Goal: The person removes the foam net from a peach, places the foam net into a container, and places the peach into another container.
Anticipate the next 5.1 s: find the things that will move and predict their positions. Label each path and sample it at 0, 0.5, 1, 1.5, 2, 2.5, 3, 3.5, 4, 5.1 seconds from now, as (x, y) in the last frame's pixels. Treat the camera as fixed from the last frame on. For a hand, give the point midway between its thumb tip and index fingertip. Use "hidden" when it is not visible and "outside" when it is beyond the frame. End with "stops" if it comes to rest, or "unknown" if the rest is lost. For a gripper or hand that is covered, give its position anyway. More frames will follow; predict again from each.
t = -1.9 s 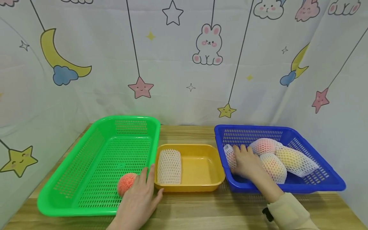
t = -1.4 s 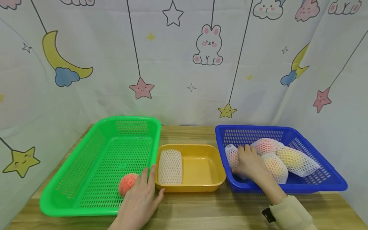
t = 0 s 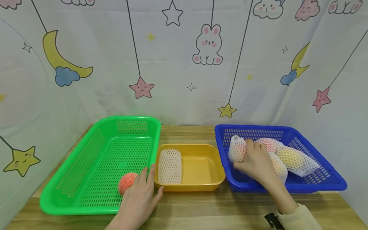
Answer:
pink and yellow peach: (240, 151) (239, 148) (238, 147) (236, 149) (228, 152) (221, 155) (209, 156) (203, 156) (201, 156) (191, 161)
white foam net: (238, 149) (237, 146) (237, 146) (234, 148) (227, 151) (221, 154) (209, 155) (205, 154) (203, 154) (198, 158)
left hand: (156, 174) (157, 174) (158, 175) (160, 176) (166, 175) (172, 176) (181, 174) (183, 173) (182, 174) (182, 167)
right hand: (236, 152) (235, 148) (234, 145) (230, 147) (223, 150) (215, 154) (204, 155) (199, 154) (197, 154) (194, 156)

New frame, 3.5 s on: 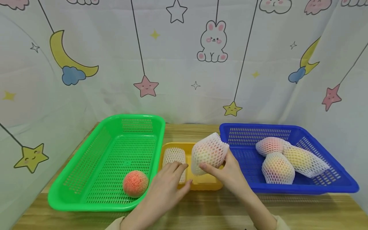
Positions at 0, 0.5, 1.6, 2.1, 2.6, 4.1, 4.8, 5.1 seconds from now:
pink and yellow peach: (208, 155) (205, 156) (195, 160) (190, 164) (187, 164) (162, 157) (151, 154) (147, 154)
white foam net: (209, 153) (207, 154) (202, 158) (203, 157) (203, 158) (208, 148) (199, 155) (200, 156)
left hand: (186, 172) (186, 173) (186, 167) (185, 167) (184, 166) (159, 158) (148, 153) (143, 153)
right hand: (203, 153) (201, 154) (198, 155) (204, 150) (211, 148) (215, 151) (205, 167) (206, 165)

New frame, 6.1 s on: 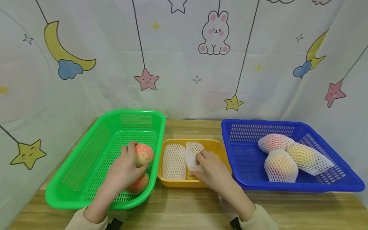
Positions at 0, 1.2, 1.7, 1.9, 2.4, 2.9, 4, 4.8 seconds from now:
pink and yellow peach: (143, 155) (144, 155) (133, 143) stops
left hand: (140, 154) (145, 157) (146, 157) (145, 156) (148, 157) (153, 156) (164, 161) (163, 163)
right hand: (191, 170) (189, 171) (192, 165) (192, 163) (198, 158) (206, 154) (238, 147) (260, 150)

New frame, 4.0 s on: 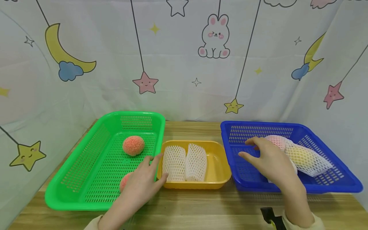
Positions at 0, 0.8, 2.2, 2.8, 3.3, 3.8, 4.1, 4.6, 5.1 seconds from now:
yellow peach: (282, 169) (282, 169) (276, 166) (274, 165) (274, 164) (274, 158) (273, 155) (271, 150) (268, 146)
white foam net: (282, 170) (282, 170) (276, 168) (274, 167) (275, 166) (275, 163) (274, 159) (271, 155) (268, 148)
right hand: (237, 148) (259, 151) (267, 162) (265, 161) (266, 158) (266, 153) (265, 150) (261, 149) (260, 145)

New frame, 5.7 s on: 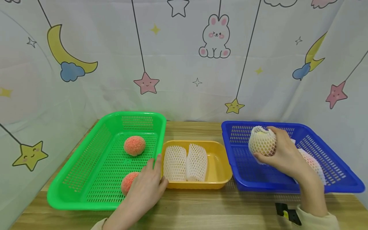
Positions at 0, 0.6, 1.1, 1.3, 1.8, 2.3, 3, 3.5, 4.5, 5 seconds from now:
yellow peach: (263, 142) (258, 142) (252, 143) (250, 142) (249, 141) (241, 142) (228, 142) (218, 144) (205, 149) (201, 151)
white foam net: (263, 144) (258, 142) (251, 143) (249, 142) (249, 141) (239, 142) (228, 142) (218, 144) (206, 149) (202, 150)
left hand: (160, 164) (160, 163) (160, 163) (161, 164) (162, 164) (165, 163) (169, 162) (174, 168) (188, 172) (182, 166)
right hand: (256, 140) (251, 139) (243, 140) (241, 140) (242, 139) (234, 141) (223, 139) (214, 141) (204, 147) (202, 146)

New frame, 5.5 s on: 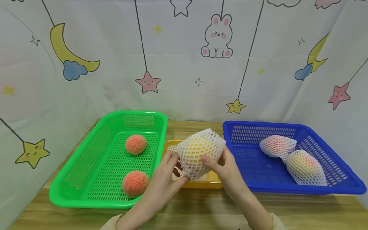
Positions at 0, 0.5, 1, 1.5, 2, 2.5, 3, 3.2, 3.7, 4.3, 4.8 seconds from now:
yellow peach: (199, 153) (197, 153) (196, 154) (194, 154) (191, 156) (190, 158) (190, 160) (191, 160) (191, 161) (190, 160) (187, 157)
white foam net: (200, 152) (199, 153) (200, 154) (201, 152) (200, 151) (202, 152) (203, 155) (203, 154) (206, 155) (209, 152) (214, 148)
left hand: (185, 169) (186, 165) (186, 163) (183, 160) (184, 160) (184, 162) (184, 163) (184, 164) (186, 163) (186, 161) (183, 158)
right hand: (200, 148) (199, 148) (200, 148) (203, 144) (202, 145) (206, 145) (212, 142) (212, 143) (215, 144) (221, 142) (225, 140)

